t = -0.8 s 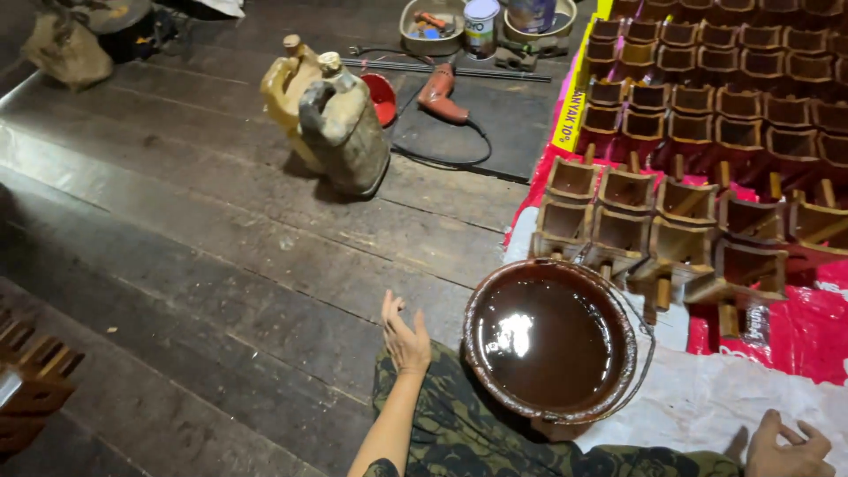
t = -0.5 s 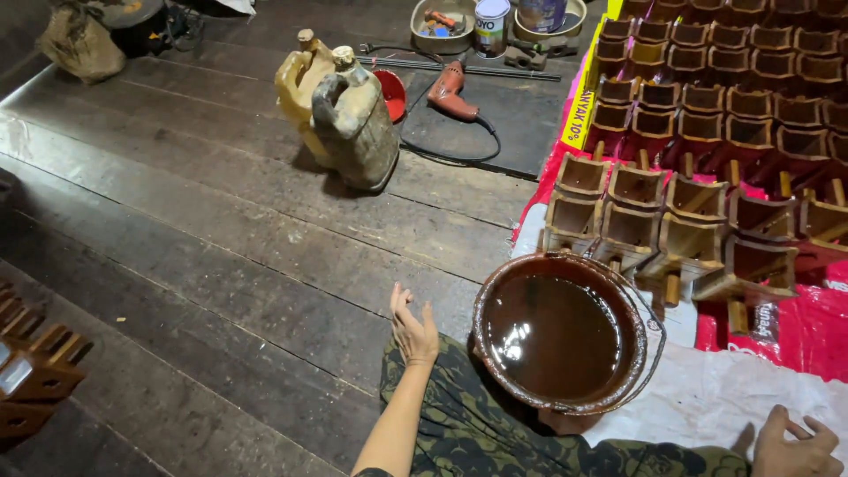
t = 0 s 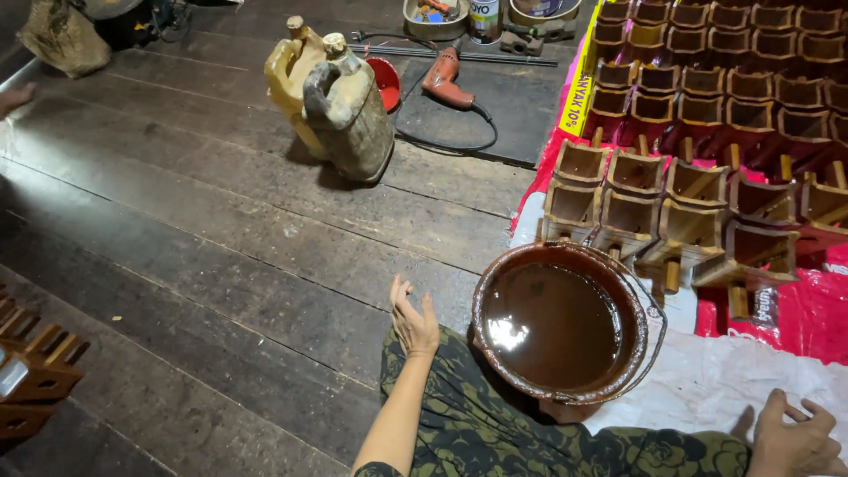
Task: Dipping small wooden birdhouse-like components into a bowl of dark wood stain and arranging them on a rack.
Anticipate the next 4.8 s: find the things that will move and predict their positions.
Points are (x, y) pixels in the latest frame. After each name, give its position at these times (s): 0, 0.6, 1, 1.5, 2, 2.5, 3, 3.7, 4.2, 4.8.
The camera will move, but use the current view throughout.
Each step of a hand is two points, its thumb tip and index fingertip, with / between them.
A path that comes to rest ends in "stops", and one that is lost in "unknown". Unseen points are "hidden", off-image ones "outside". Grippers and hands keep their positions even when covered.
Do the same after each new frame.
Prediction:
right hand: (780, 390)/(804, 409) (779, 391)/(804, 407) (778, 389)/(803, 405) (777, 389)/(803, 404) (778, 386)/(801, 402) (777, 388)/(803, 402) (776, 386)/(799, 401) (775, 388)/(797, 400) (776, 388)/(799, 401) outside

